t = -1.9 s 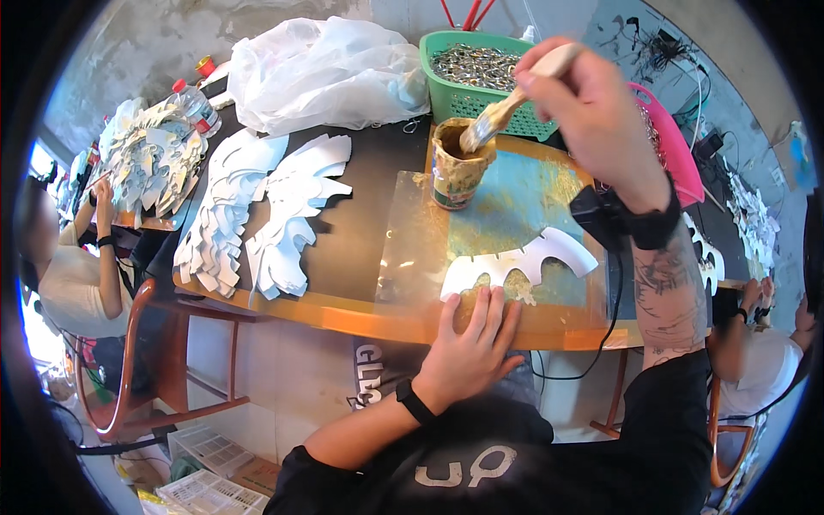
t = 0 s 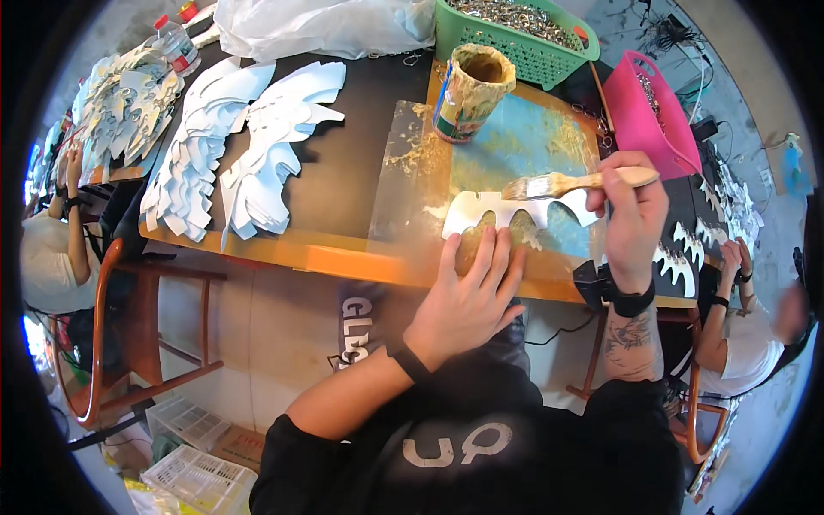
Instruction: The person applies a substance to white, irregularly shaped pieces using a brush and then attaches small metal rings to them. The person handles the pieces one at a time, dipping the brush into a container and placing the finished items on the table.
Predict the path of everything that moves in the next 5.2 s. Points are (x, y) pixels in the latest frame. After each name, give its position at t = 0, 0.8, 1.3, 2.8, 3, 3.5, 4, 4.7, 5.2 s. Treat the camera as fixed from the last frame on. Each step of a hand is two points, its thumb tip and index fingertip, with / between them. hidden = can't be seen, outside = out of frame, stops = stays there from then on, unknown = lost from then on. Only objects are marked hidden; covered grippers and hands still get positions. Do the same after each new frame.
wooden-handled glue brush: (579, 183) (564, 188) (519, 202) (555, 197) (625, 187) (583, 181) (608, 186) (612, 173) (592, 193)
right hand: (610, 168)/(602, 164) (565, 180)/(566, 176) (549, 189)/(548, 187) (569, 191)/(569, 188) (637, 173)/(636, 174) (594, 175)/(595, 171) (612, 184)/(612, 176) (618, 170)/(618, 163) (613, 183)/(611, 180)

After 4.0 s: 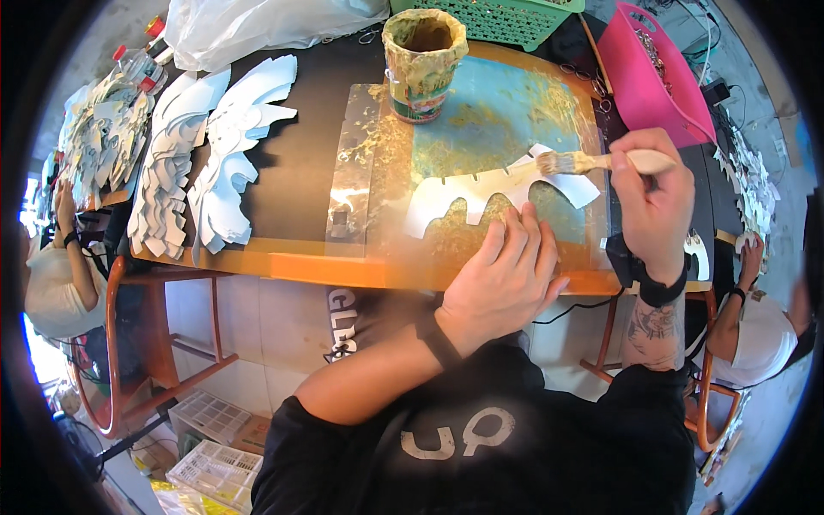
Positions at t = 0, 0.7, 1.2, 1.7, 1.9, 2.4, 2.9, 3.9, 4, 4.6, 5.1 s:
wooden-handled glue brush: (603, 162) (609, 145) (584, 170) (583, 147) (643, 133) outside outside (593, 151) (585, 152) (593, 160) (607, 132)
left hand: (557, 278)/(538, 223) (558, 279)/(537, 227) (557, 278)/(536, 228) (555, 278)/(535, 228) (556, 278)/(536, 228) (556, 277)/(539, 223) (556, 279)/(539, 226) (547, 276)/(530, 233) stops
right hand: (608, 159)/(608, 149) (616, 141)/(616, 133) (609, 158)/(607, 154) (605, 143)/(602, 137) (659, 127)/(655, 122) outside outside (615, 135)/(613, 135) (595, 140)/(593, 141) (603, 156)/(605, 156) (615, 126)/(616, 120)

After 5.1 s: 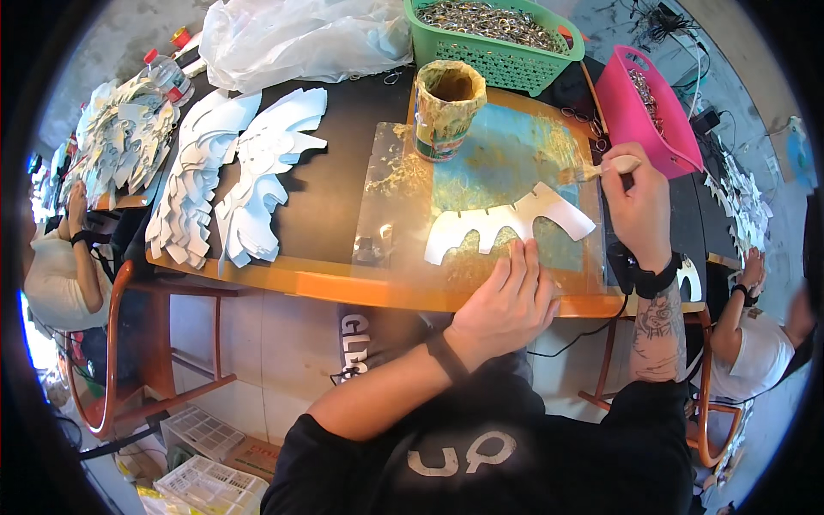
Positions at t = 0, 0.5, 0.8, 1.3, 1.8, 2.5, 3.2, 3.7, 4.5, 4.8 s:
wooden-handled glue brush: (600, 170) (595, 191) (540, 215) (554, 206) (575, 198) (580, 219) (627, 215) (670, 170) (498, 86) (491, 89)
left hand: (549, 301)/(533, 267) (549, 301)/(534, 267) (550, 300)/(533, 267) (550, 299)/(533, 266) (550, 301)/(535, 266) (544, 295)/(530, 260) (538, 289)/(528, 260) (543, 290)/(531, 259) (547, 297)/(540, 262) (540, 307)/(546, 278)
right hand: (607, 164)/(608, 159) (614, 184)/(610, 183) (566, 210)/(564, 206) (571, 206)/(571, 202) (590, 190)/(591, 185) (581, 207)/(585, 204) (610, 194)/(612, 192) (669, 158)/(668, 144) (540, 118)/(543, 106) (674, 136)/(677, 138)

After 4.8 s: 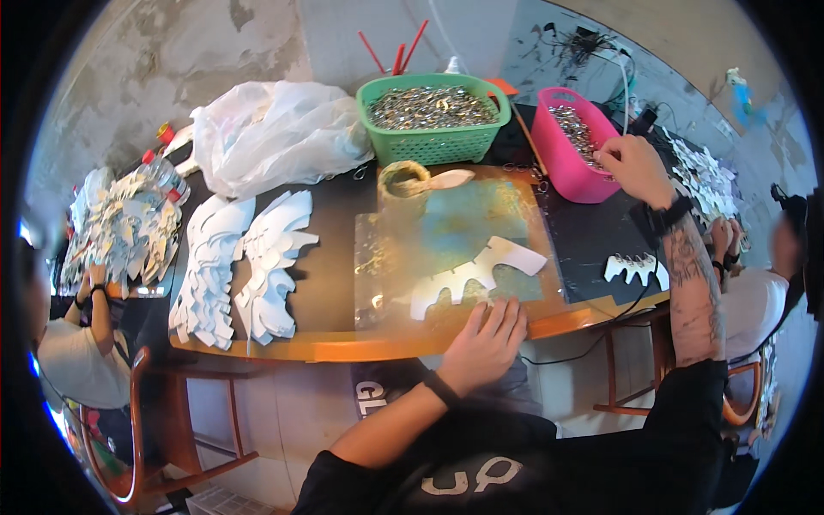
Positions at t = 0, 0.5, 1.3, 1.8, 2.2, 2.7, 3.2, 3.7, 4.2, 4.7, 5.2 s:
small metal ring: hidden hidden hidden (550, 230) (545, 222) (509, 194) (488, 247) stops
small metal ring: hidden hidden hidden (548, 238) (547, 232) (506, 223) (506, 223) (506, 223) (506, 223) (508, 223) (514, 228)
left hand: (516, 336)/(515, 311) (462, 397)/(457, 391) (440, 395)/(437, 388) (463, 394)/(456, 384) (484, 390)/(476, 383) (480, 387)/(469, 380) (482, 386)/(470, 380) (481, 386)/(469, 380) (480, 386)/(468, 379) (478, 387)/(467, 381) (473, 391)/(459, 387)
right hand: (600, 159)/(605, 159) (588, 150)/(587, 145) (569, 132)/(572, 134) (560, 228)/(564, 226) (557, 220)/(555, 214) (521, 196)/(517, 190) (495, 240)/(487, 236) (537, 264)/(501, 253) (533, 264)/(498, 254) (515, 224)/(516, 217) (519, 225)/(523, 221)

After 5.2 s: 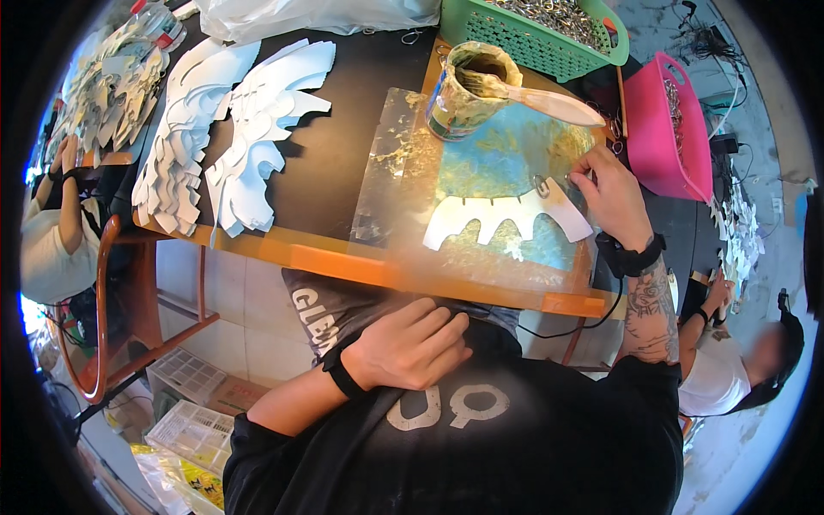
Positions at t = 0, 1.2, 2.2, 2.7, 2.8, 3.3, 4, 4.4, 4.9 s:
small metal ring: (572, 176) (518, 197) stops
left hand: (462, 348)/(450, 339) (440, 348)/(430, 341) (447, 363)/(446, 348) (433, 375)/(437, 361) (430, 372)/(436, 356) (438, 346)/(441, 334) (435, 339)/(437, 326) stops
right hand: (579, 175)/(584, 173) (556, 250)/(526, 213) (585, 255)/(590, 261) (580, 249)/(585, 254) (579, 248)/(584, 255) (580, 251)/(585, 262) stops

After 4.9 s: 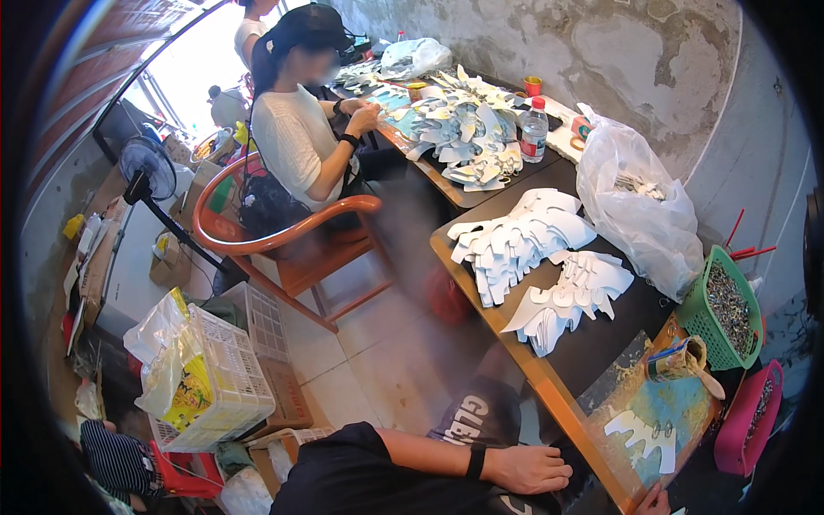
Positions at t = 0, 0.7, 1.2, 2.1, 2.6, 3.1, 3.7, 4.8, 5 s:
small metal ring: hidden hidden hidden (750, 338) (674, 419) (643, 426) stops
left hand: (551, 488)/(556, 481) (532, 485)/(547, 483) (534, 483)/(548, 478) (537, 490)/(553, 487) (551, 494)/(566, 491) (550, 489)/(561, 485) (549, 490)/(560, 486) (537, 478)/(552, 475) (537, 476)/(550, 474)
right hand: (659, 482)/(653, 494) (719, 450)/(715, 463) (739, 347)/(740, 339) (753, 343)/(754, 339) (675, 433)/(679, 426) (640, 464)/(646, 442) (638, 464)/(642, 433) (734, 316)/(738, 317) (741, 312)/(745, 314)

